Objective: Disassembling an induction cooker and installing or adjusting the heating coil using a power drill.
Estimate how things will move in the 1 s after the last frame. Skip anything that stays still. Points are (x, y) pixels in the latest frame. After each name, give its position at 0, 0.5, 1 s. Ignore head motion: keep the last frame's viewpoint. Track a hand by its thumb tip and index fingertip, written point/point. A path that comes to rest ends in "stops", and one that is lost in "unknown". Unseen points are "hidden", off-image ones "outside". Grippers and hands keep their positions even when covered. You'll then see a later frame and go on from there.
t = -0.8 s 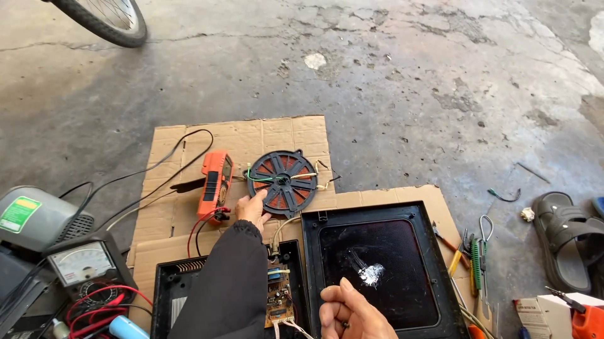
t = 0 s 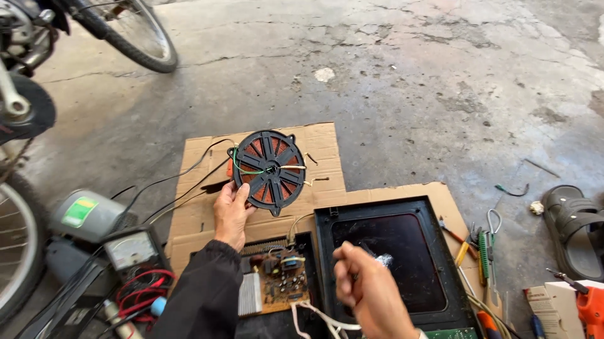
round black and copper induction coil: (269, 170) (167, 287) (128, 283)
left hand: (245, 187)/(245, 182) (112, 324)/(116, 306) (89, 306)/(91, 295)
right hand: (345, 246)/(337, 258) (300, 285)/(300, 287) outside

